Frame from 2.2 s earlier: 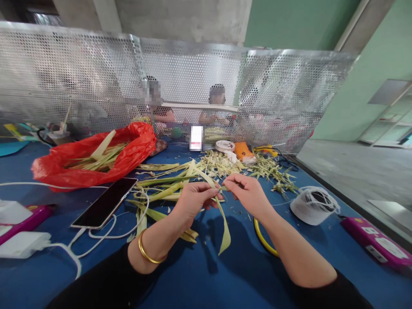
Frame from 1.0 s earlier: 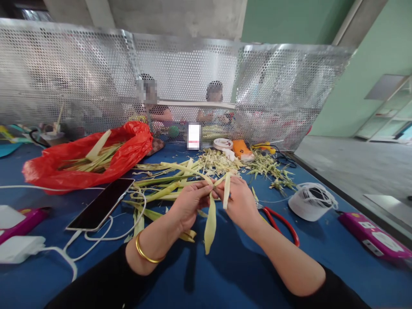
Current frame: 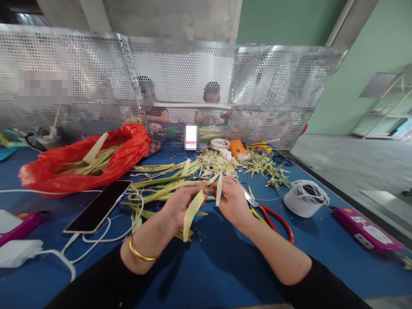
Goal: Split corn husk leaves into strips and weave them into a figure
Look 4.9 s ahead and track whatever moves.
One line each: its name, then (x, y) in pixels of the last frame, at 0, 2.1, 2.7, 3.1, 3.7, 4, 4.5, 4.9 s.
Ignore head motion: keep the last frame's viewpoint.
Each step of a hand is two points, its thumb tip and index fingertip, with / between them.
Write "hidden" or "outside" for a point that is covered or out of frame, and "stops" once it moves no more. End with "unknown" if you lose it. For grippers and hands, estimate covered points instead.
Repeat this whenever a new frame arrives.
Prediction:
left hand: (209, 186)/(210, 185) (205, 186)/(202, 191) (206, 190)/(202, 190) (211, 184)/(210, 189) (212, 190)/(218, 188) (207, 182)/(207, 183) (207, 185)/(205, 186) (216, 194)/(218, 195)
right hand: (215, 191)/(211, 198) (201, 208)/(201, 211) (202, 208)/(192, 205) (213, 192)/(211, 195) (215, 184)/(215, 188) (215, 186)/(214, 189) (209, 194)/(202, 193) (215, 183)/(219, 189)

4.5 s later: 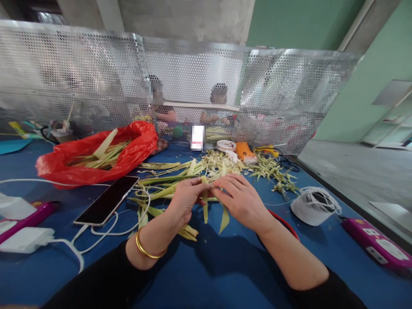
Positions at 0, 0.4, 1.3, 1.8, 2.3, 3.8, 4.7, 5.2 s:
partly woven corn husk figure: (208, 186) (218, 189) (210, 183) (216, 183) (215, 184) (216, 185) (235, 215) (235, 216)
left hand: (215, 186)/(213, 186) (225, 195)/(226, 196) (215, 183)/(212, 184) (222, 186)/(216, 186) (218, 185)/(215, 186) (217, 190)/(217, 197) (237, 222)/(238, 231) (249, 227)/(244, 235)
right hand: (217, 195)/(210, 193) (223, 184)/(226, 191) (221, 189)/(220, 194) (233, 175)/(232, 175) (228, 182)/(227, 182) (222, 188)/(228, 196) (231, 176)/(236, 186) (229, 177)/(232, 185)

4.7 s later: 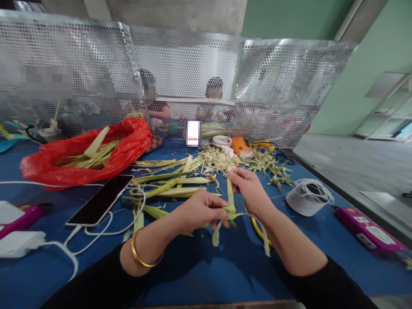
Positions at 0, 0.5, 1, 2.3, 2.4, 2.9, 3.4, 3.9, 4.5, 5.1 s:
partly woven corn husk figure: (230, 210) (230, 211) (215, 186) (205, 176) (206, 177) (204, 176) (207, 177) (205, 177) (216, 186) (225, 203)
left hand: (232, 217)/(233, 226) (243, 221)/(239, 229) (223, 188)/(225, 192) (214, 179)/(214, 178) (214, 179)/(215, 179) (211, 174)/(211, 178) (213, 177)/(208, 183) (210, 174)/(206, 177) (227, 191)/(213, 202) (227, 198)/(220, 215)
right hand: (225, 171)/(231, 181) (223, 173)/(227, 180) (220, 185)/(219, 181) (212, 187)/(213, 194) (209, 189)/(211, 198) (215, 185)/(216, 189) (218, 182)/(218, 189) (219, 180)/(218, 188) (218, 181)/(221, 189) (215, 185)/(219, 196)

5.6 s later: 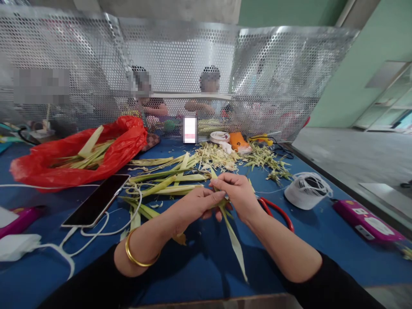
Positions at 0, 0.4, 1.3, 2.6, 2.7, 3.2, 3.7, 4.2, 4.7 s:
partly woven corn husk figure: (223, 201) (219, 201) (205, 177) (203, 173) (203, 174) (201, 175) (207, 179) (204, 179) (213, 180)
left hand: (228, 194)/(229, 214) (229, 201)/(224, 215) (214, 177)/(217, 179) (207, 171)/(207, 176) (209, 173)/(208, 177) (206, 172)/(205, 174) (211, 175)/(209, 181) (210, 175)/(209, 180) (222, 182)/(217, 191)
right hand: (211, 179)/(214, 188) (211, 180)/(213, 189) (207, 187)/(209, 197) (204, 189)/(208, 200) (204, 190)/(210, 201) (206, 191)/(206, 199) (211, 183)/(213, 193) (212, 179)/(211, 193) (217, 174)/(218, 181)

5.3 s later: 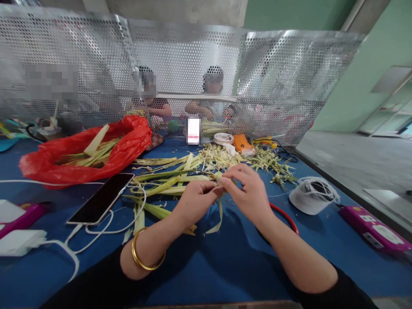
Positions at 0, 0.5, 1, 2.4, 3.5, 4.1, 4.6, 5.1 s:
left hand: (228, 187)/(216, 204) (226, 186)/(223, 200) (220, 179)/(220, 179) (215, 178)/(215, 177) (220, 177)/(220, 188) (222, 186)/(220, 177) (218, 179)/(219, 178) (221, 180)/(216, 188)
right hand: (224, 176)/(226, 183) (229, 175)/(225, 178) (213, 189)/(216, 202) (216, 190)/(219, 204) (224, 171)/(219, 179) (220, 178)/(219, 177) (220, 178)/(220, 176) (215, 184)/(222, 194)

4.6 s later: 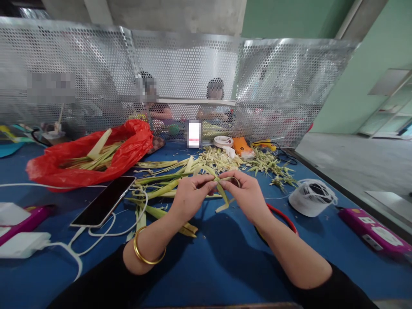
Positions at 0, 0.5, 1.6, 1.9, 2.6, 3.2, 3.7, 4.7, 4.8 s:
partly woven corn husk figure: (217, 182) (218, 184) (217, 183) (218, 188) (221, 200) (205, 187) (206, 186) (218, 183) (217, 183)
left hand: (218, 182)/(219, 180) (221, 182)/(216, 190) (221, 184)/(213, 193) (221, 183)/(214, 194) (228, 204)/(220, 218) (211, 178)/(212, 188) unknown
right hand: (221, 181)/(220, 179) (215, 186)/(222, 196) (218, 190)/(224, 200) (220, 182)/(221, 185) (214, 189)/(216, 194) (211, 203)/(207, 204) (207, 206)/(200, 207) (223, 180)/(229, 189) (222, 181)/(228, 189)

